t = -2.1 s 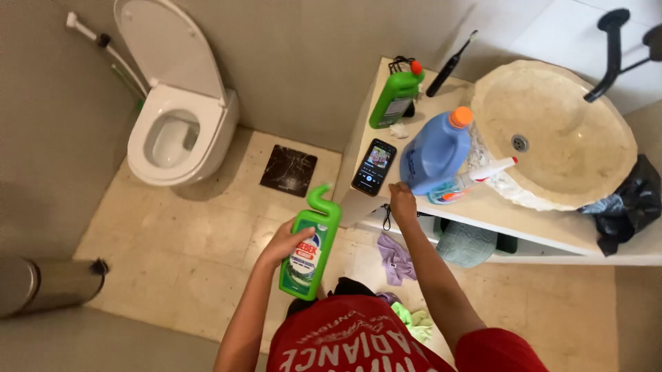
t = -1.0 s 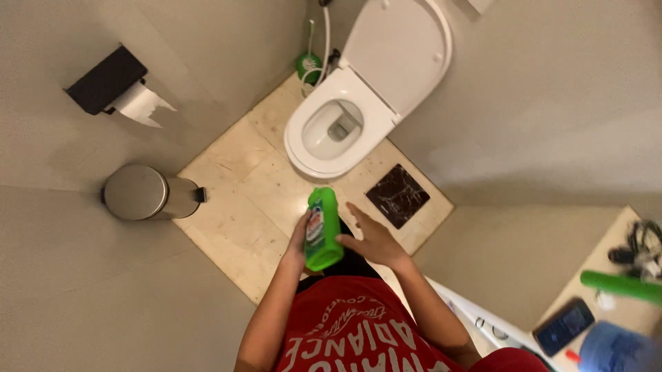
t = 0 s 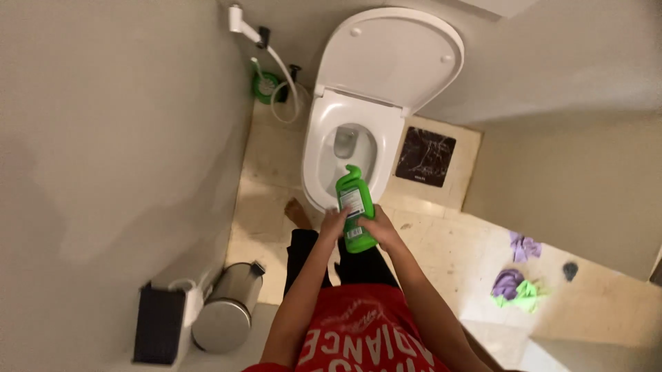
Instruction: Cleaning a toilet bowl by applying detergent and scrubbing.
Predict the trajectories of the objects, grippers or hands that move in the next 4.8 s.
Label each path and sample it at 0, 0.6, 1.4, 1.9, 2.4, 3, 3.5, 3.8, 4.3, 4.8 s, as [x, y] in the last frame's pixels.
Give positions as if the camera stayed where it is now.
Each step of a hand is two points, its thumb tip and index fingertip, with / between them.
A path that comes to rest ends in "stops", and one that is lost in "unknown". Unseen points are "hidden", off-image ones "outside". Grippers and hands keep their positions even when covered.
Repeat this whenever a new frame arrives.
green angled-neck toilet cleaner bottle: [355, 210] [333, 206] [350, 190] [341, 194] [337, 191] [348, 193] [338, 202] [336, 199] [332, 192] [328, 195]
left hand: [350, 205]/[340, 209] [330, 199]/[327, 207] [332, 193]/[334, 200] [336, 193]/[342, 198] [333, 191]/[336, 199] [331, 193]/[338, 194] [332, 192]/[338, 200] [327, 193]/[332, 197] [326, 183]/[325, 190] [322, 185]/[320, 194]
right hand: [360, 223]/[369, 207] [336, 201]/[334, 206] [351, 188]/[362, 186] [343, 186]/[343, 190] [337, 179]/[336, 186] [348, 189]/[357, 189] [342, 198]/[348, 201] [337, 186]/[337, 196] [335, 182]/[333, 190] [332, 184]/[330, 191]

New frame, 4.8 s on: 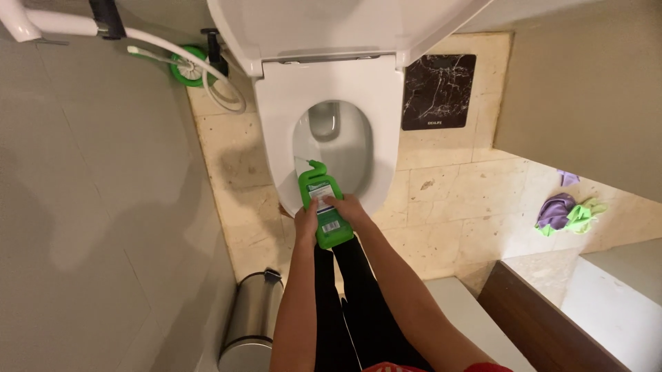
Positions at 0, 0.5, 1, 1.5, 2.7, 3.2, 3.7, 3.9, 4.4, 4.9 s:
green angled-neck toilet cleaner bottle: [325, 208] [320, 195] [327, 186] [318, 198] [317, 162] [313, 168] [302, 198] [300, 206] [279, 231] [255, 222]
left hand: [314, 197]/[316, 202] [312, 183]/[307, 191] [327, 174]/[316, 176] [326, 196]/[306, 192] [316, 173]/[301, 162] [307, 175]/[297, 169] [292, 206]/[295, 196] [291, 222]/[297, 210] [276, 220]/[271, 223] [259, 210]/[246, 209]
right hand: [325, 198]/[325, 201] [323, 185]/[320, 191] [329, 182]/[316, 184] [327, 194]/[315, 193] [321, 164]/[303, 164] [318, 166]/[304, 163] [302, 201]/[283, 192] [304, 206]/[281, 206] [287, 233]/[276, 232] [262, 223]/[250, 217]

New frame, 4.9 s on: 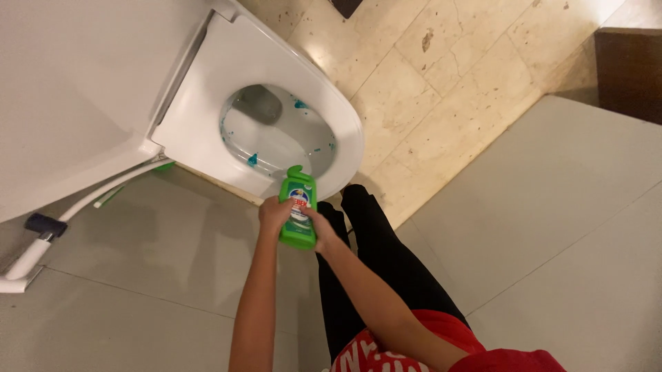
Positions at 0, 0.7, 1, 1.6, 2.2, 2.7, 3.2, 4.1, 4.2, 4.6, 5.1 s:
green angled-neck toilet cleaner bottle: [298, 210] [296, 215] [308, 210] [300, 194] [302, 210] [309, 224] [308, 220] [310, 223] [315, 225] [342, 194] [549, 6]
left hand: [293, 198]/[287, 204] [290, 204]/[283, 205] [302, 198]/[294, 200] [272, 213]/[279, 224] [315, 213]/[297, 212] [301, 210]/[298, 216] [300, 206]/[301, 206] [301, 221]/[306, 218] [305, 220]/[307, 220] [337, 212]/[324, 196] [563, 12]/outside
right hand: [300, 207]/[292, 208] [298, 213]/[291, 214] [311, 208]/[304, 208] [314, 214]/[319, 203] [308, 213]/[295, 221] [314, 209]/[304, 214] [312, 205]/[308, 207] [306, 208]/[305, 210] [308, 209]/[310, 211] [345, 206]/[349, 184] outside

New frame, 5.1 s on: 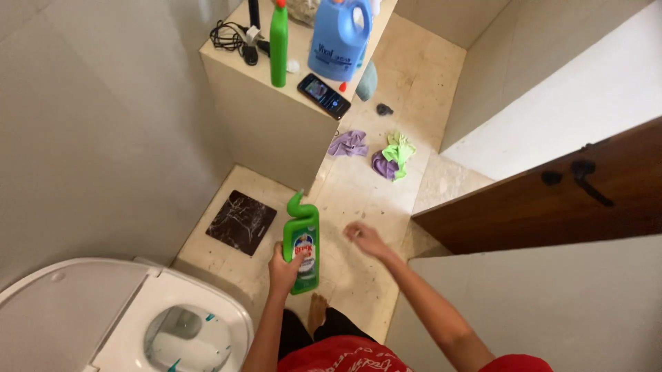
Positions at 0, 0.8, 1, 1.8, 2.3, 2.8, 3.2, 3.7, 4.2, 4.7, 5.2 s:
green angled-neck toilet cleaner bottle: [301, 248] [318, 108] [327, 98] [348, 288] outside outside outside outside outside outside outside
small red bottle cap: [343, 87] [343, 87] [338, 105] [305, 226] outside outside outside outside outside outside outside
left hand: [305, 250]/[295, 244] [314, 158]/[305, 142] [323, 149]/[313, 133] [332, 268]/[317, 272] outside outside outside outside outside outside outside
right hand: [346, 232]/[346, 230] [361, 82]/[361, 75] [358, 83]/[357, 77] [317, 230]/[309, 237] outside outside outside outside outside outside outside

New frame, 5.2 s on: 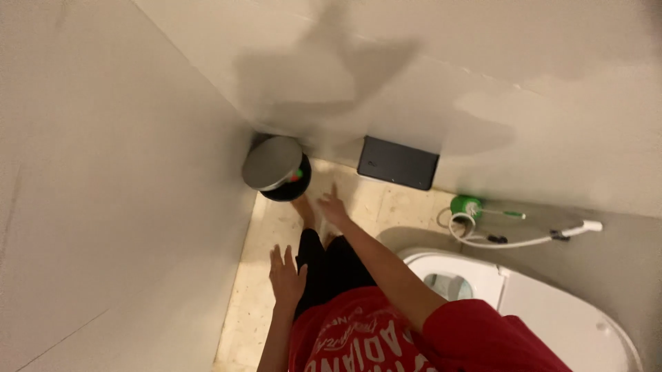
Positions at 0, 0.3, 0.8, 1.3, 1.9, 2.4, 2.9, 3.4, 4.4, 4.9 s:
piece of white toilet paper: hidden hidden [370, 209] [369, 205] [361, 211] [361, 213] [357, 241] [362, 194] [356, 210] [364, 212]
left hand: [307, 265]/[289, 246] [339, 218]/[326, 202] [347, 191]/[333, 184] [353, 184]/[339, 186] [350, 207]/[347, 211] [353, 170]/[342, 162] [354, 167]/[347, 164] [354, 169]/[347, 171] [343, 170]/[336, 176] [343, 173]/[319, 175]
right hand: [316, 199]/[335, 181] [368, 195]/[388, 186] [373, 206]/[373, 199] [373, 204]/[374, 203] [365, 206]/[369, 204] [361, 215]/[357, 212] [359, 241]/[355, 238] [364, 187]/[362, 185] [370, 193]/[369, 191] [366, 202]/[358, 202]

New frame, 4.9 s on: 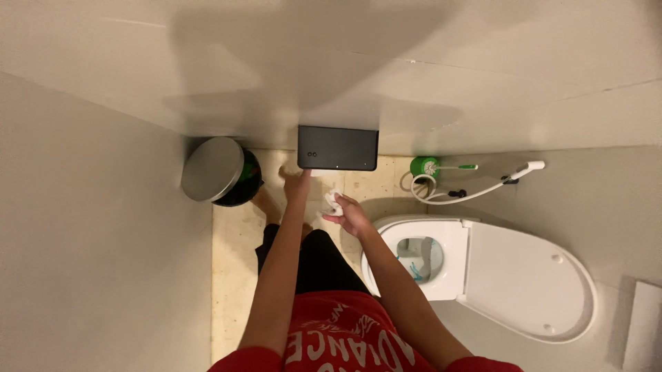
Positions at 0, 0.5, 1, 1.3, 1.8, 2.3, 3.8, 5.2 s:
piece of white toilet paper: [333, 205] [294, 200] hidden hidden hidden hidden hidden hidden
left hand: [311, 163]/[286, 166] [287, 205]/[285, 202] [265, 203]/[270, 200] [287, 225]/[292, 226] [324, 327]/[323, 318] outside outside outside
right hand: [336, 194]/[328, 194] [324, 210]/[323, 199] [355, 253]/[349, 251] [349, 262]/[344, 259] [368, 344]/[364, 332] outside outside outside

